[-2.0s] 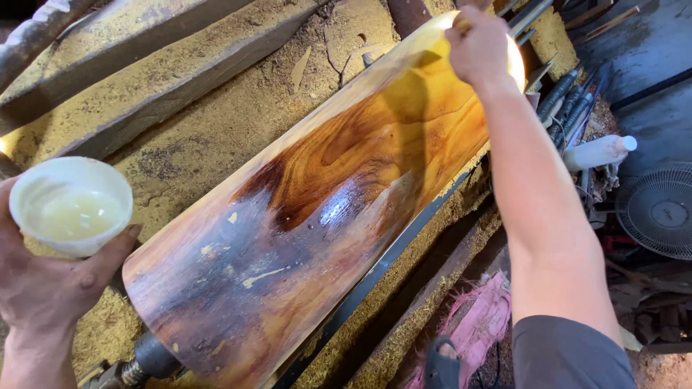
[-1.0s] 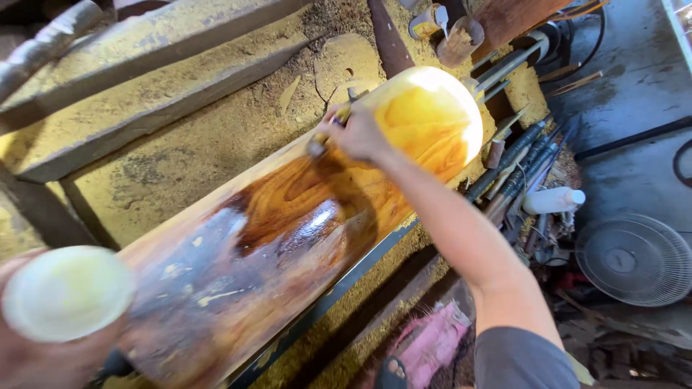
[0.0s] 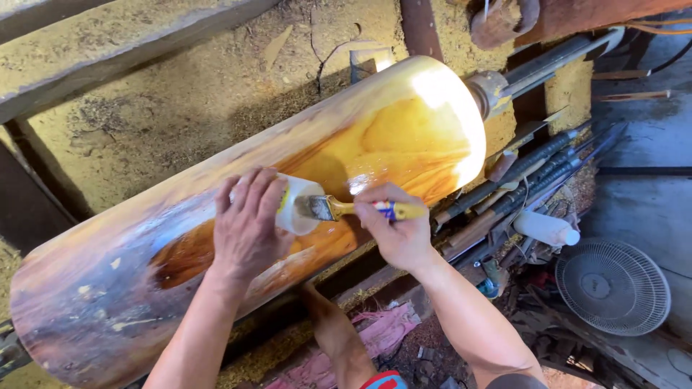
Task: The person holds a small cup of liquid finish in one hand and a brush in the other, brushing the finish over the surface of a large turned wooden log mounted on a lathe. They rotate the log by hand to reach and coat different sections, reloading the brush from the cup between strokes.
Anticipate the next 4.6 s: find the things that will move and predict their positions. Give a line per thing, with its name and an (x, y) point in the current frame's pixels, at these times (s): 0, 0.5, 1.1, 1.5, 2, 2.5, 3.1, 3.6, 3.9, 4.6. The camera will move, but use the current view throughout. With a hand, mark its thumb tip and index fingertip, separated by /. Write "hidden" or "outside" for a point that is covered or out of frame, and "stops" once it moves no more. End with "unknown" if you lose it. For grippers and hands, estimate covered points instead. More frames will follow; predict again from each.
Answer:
white plastic cup: (294, 205) (177, 244) (139, 316) (138, 339) (154, 350) (167, 352) (165, 342) (159, 364) (160, 360) (151, 381)
yellow-handled paintbrush: (359, 209) (428, 84) (267, 143) (325, 112) (386, 80) (447, 42) (297, 89) (462, 14) (360, 83) (120, 224)
left hand: (283, 222)/(282, 179) (197, 256)/(142, 219) (168, 310)/(102, 311) (169, 331)/(98, 337) (115, 359)/(116, 345) (131, 345)/(136, 328) (128, 348)/(129, 333) (121, 369)/(129, 350) (119, 360)/(128, 344) (118, 364)/(160, 349)
right hand: (361, 209)/(361, 204) (432, 69)/(436, 71) (258, 142)/(261, 142) (379, 83)/(390, 76) (390, 58)/(389, 61) (447, 27)/(444, 23) (293, 101)/(299, 102) (454, 11)/(457, 13) (352, 80)/(358, 81) (122, 225)/(118, 224)

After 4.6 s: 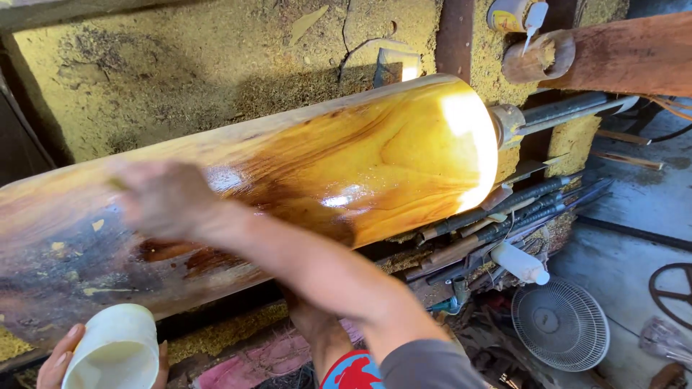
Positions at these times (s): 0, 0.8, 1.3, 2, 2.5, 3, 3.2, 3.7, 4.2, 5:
white plastic cup: (112, 349) (90, 345) (75, 341) (124, 369) outside outside outside outside outside outside
yellow-handled paintbrush: (119, 185) (335, 221) (518, 217) (486, 239) (141, 388) outside (76, 367) (270, 357) (91, 308) (210, 278)
left hand: (79, 327)/(126, 314) (45, 331)/(59, 308) (35, 332)/(45, 304) (168, 375)/(66, 365) (53, 339)/outside (7, 353)/outside outside outside outside outside
right hand: (121, 188)/(116, 183) (321, 252)/(322, 244) (511, 224)/(509, 229) (474, 246)/(472, 249) (133, 388)/outside outside/(1, 378) (82, 370)/(95, 363) (262, 350)/(263, 352) (99, 312)/(98, 313) (201, 269)/(205, 269)

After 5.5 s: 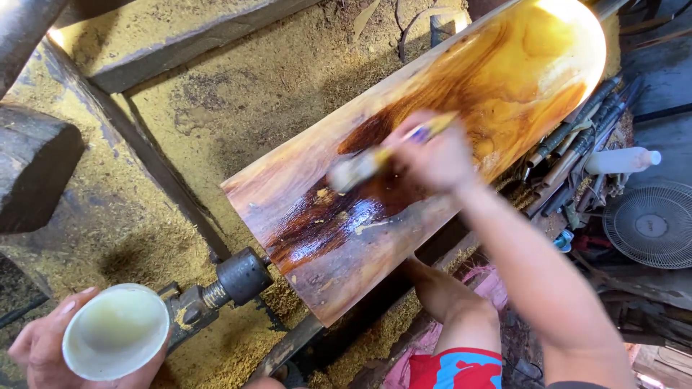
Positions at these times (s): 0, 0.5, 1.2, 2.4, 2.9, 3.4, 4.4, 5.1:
white plastic cup: (116, 332) (116, 339) (107, 356) (128, 362) (133, 344) (179, 254) (153, 248) outside
yellow-handled paintbrush: (389, 151) (259, 204) (253, 217) (335, 304) (455, 31) (223, 238) (392, 124) (290, 127)
left hand: (75, 315)/(72, 307) (155, 323)/(110, 305) (148, 344)/(82, 328) (169, 353)/(82, 344) (169, 335)/(97, 326) (203, 256)/(143, 232) (176, 249)/(120, 227) (34, 130)/outside
right hand: (387, 144)/(393, 144) (251, 207)/(254, 219) (242, 221)/(249, 217) (334, 323)/(336, 315) (439, 44)/(447, 46) (205, 255)/(205, 248) (386, 112)/(388, 113) (284, 116)/(290, 118)

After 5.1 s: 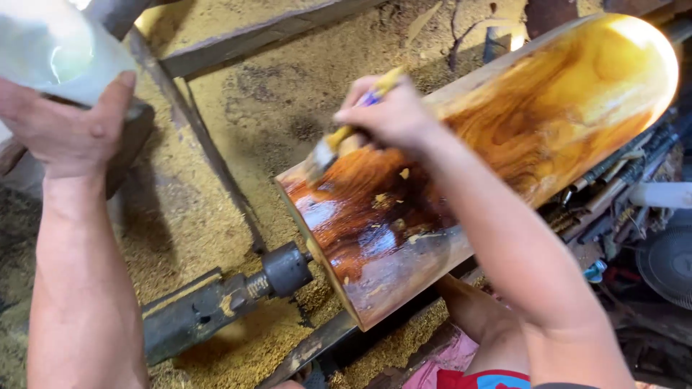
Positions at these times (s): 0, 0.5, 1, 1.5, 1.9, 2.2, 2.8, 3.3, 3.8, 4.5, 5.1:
white plastic cup: (59, 49) (107, 71) (107, 79) (91, 109) (76, 84) (39, 62) (70, 67) (90, 71) (48, 53) (235, 58) (193, 236)
yellow-handled paintbrush: (353, 124) (411, 95) (454, 74) (426, 87) (545, 28) (335, 136) (222, 226) (217, 206) (373, 254) (396, 250) (416, 310)
left hand: (110, 103)/(24, 57) (139, 90)/(116, 76) (116, 93)/(111, 77) (95, 123)/(96, 119) (96, 102)/(85, 87) (103, 98)/outside unknown
right hand: (348, 113)/(354, 116) (503, 62)/(494, 58) (452, 65)/(455, 64) (422, 96)/(420, 94) (523, 37)/(528, 36) (326, 142)/(330, 137) (232, 223)/(243, 214) (224, 206)/(233, 198) (358, 261)/(361, 257) (382, 246)/(388, 255) (408, 306)/(416, 316)

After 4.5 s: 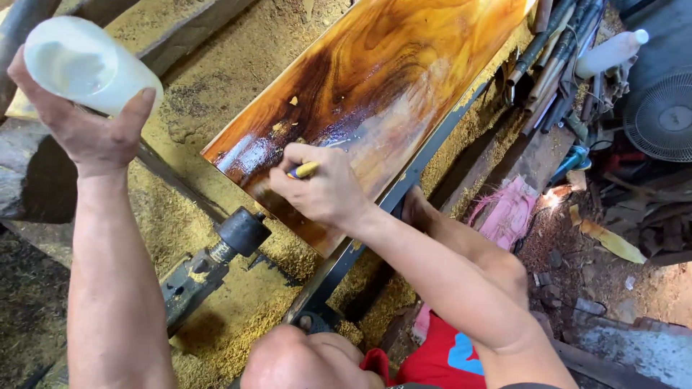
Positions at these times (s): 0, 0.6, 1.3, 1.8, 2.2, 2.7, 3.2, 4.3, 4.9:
white plastic cup: (91, 67) (98, 218) (288, 300) (287, 269) (204, 293) (177, 320) (173, 318) outside outside
yellow-handled paintbrush: (292, 176) (351, 233) (397, 274) (371, 214) (441, 148) (387, 153) (336, 267) (361, 285) (307, 259)
left hand: (140, 100)/(43, 61) (153, 221)/(46, 213) (299, 310)/(266, 279) (304, 283)/(261, 252) (240, 298)/(177, 282) (221, 319)/(145, 324) (222, 311)/(147, 322) outside (324, 370)/outside
right hand: (275, 176)/(289, 185) (341, 232)/(355, 239) (390, 281)/(390, 273) (369, 214)/(371, 213) (426, 151)/(423, 155) (384, 149)/(390, 156) (342, 269)/(340, 267) (370, 285)/(364, 285) (320, 259)/(321, 270)

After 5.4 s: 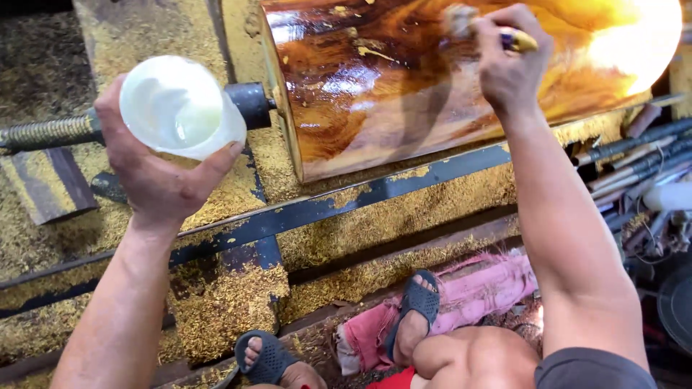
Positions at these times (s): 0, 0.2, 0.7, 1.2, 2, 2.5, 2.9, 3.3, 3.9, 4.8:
white plastic cup: (180, 108) (197, 109) (215, 162) (360, 173) (446, 158) (316, 146) (250, 171) (268, 172) (267, 197) (277, 207)
yellow-handled paintbrush: (490, 32) (375, 142) (526, 105) (477, 100) (497, 157) (584, 79) (401, 123) (622, 68) (467, 142) (575, 139)
left hand: (230, 143)/(147, 89) (236, 144)/(162, 87) (256, 195)/(229, 156) (368, 189)/(357, 147) (445, 171)/(440, 135) (343, 160)/(304, 131) (275, 195)/(243, 179) (293, 195)/(258, 178) (285, 213)/(267, 202) (290, 221)/(275, 208)
right hand: (477, 29)/(474, 38) (374, 168)/(366, 163) (509, 112)/(507, 113) (478, 100)/(475, 104) (487, 153)/(486, 154) (576, 72)/(577, 74) (400, 137)/(397, 132) (619, 58)/(620, 63) (472, 155)/(472, 148) (577, 141)/(570, 142)

